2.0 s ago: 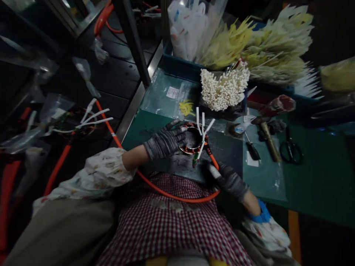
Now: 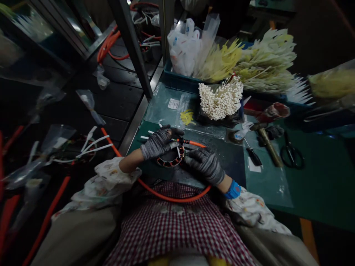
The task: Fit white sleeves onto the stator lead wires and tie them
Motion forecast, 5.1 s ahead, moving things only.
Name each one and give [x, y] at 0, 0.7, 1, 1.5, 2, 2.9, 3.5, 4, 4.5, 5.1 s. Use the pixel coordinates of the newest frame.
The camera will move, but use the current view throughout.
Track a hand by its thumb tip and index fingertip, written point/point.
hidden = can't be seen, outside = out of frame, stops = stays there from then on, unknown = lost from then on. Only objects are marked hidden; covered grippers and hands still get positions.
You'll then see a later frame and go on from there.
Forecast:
stator with white leads and orange cable: [170, 151] [175, 151] [174, 150] [168, 151] [169, 150] [169, 151] [172, 152] [171, 149] [172, 151] [183, 159]
short yellow sleeve: hidden hidden hidden hidden hidden [181, 103] [176, 165] [165, 163] [166, 162] [175, 172]
left hand: [178, 141]/[182, 135] [184, 151]/[181, 152] [185, 169]/[189, 156] [186, 122]/[184, 118] [186, 123]/[181, 119] [174, 112]/[171, 107] [164, 165]/[167, 163] [167, 164]/[173, 162] [149, 164]/[143, 154] unknown
right hand: [186, 160]/[182, 157] [192, 155]/[194, 156] [192, 150]/[193, 149] [180, 153]/[180, 151] [179, 157]/[178, 152] [187, 151]/[185, 150] [198, 147]/[193, 148] [182, 162]/[181, 162] [171, 162]/[168, 157] [182, 172]/[175, 168]

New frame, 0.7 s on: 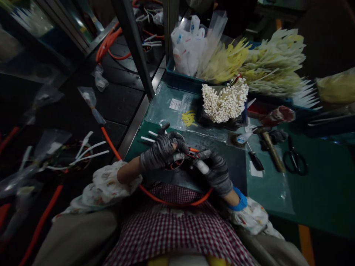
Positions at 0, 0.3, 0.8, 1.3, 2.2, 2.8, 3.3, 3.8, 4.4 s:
stator with white leads and orange cable: [175, 154] [174, 153] [168, 154] [169, 153] [169, 154] [172, 154] [171, 152] [172, 153] [183, 161]
short yellow sleeve: hidden hidden hidden hidden [182, 104] [175, 167] [165, 165] [166, 165] [175, 175]
left hand: [184, 153]/[181, 154] [185, 172]/[189, 159] [187, 123]/[185, 119] [187, 125]/[182, 119] [175, 113]/[172, 108] [164, 167]/[166, 165] [167, 166]/[172, 164] [148, 166]/[142, 156] unknown
right hand: [193, 159]/[194, 159] [193, 154]/[194, 152] [180, 157]/[180, 154] [179, 161]/[179, 155] [187, 155]/[186, 153] [198, 150]/[194, 150] [182, 166]/[181, 166] [171, 164]/[168, 159] [182, 174]/[174, 171]

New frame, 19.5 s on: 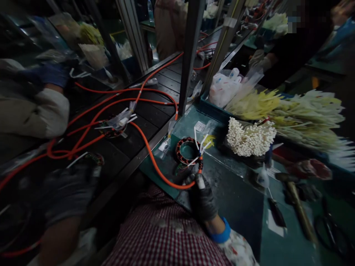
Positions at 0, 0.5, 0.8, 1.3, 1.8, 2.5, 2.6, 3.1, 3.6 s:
stator with white leads and orange cable: [110, 155] [106, 169] stops
stator with white leads and orange cable: [187, 151] [187, 152] [182, 157] [181, 156] [181, 154] [183, 155] [183, 155] [182, 160] [183, 157]

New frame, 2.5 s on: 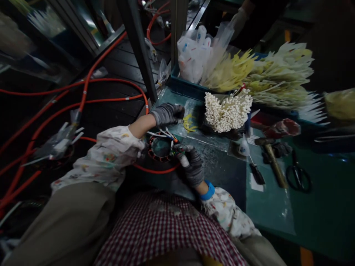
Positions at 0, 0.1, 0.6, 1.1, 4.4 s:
stator with white leads and orange cable: [161, 148] [162, 148] [164, 152] [164, 150] [173, 161]
left hand: [181, 122]/[181, 118] [178, 122]/[182, 115] [166, 129]/[168, 129] [151, 156]/[158, 157] [160, 179]/[165, 167]
right hand: [177, 152]/[178, 151] [180, 150]/[180, 150] [185, 150]/[183, 143] [184, 155]/[188, 143] [167, 180]/[161, 176]

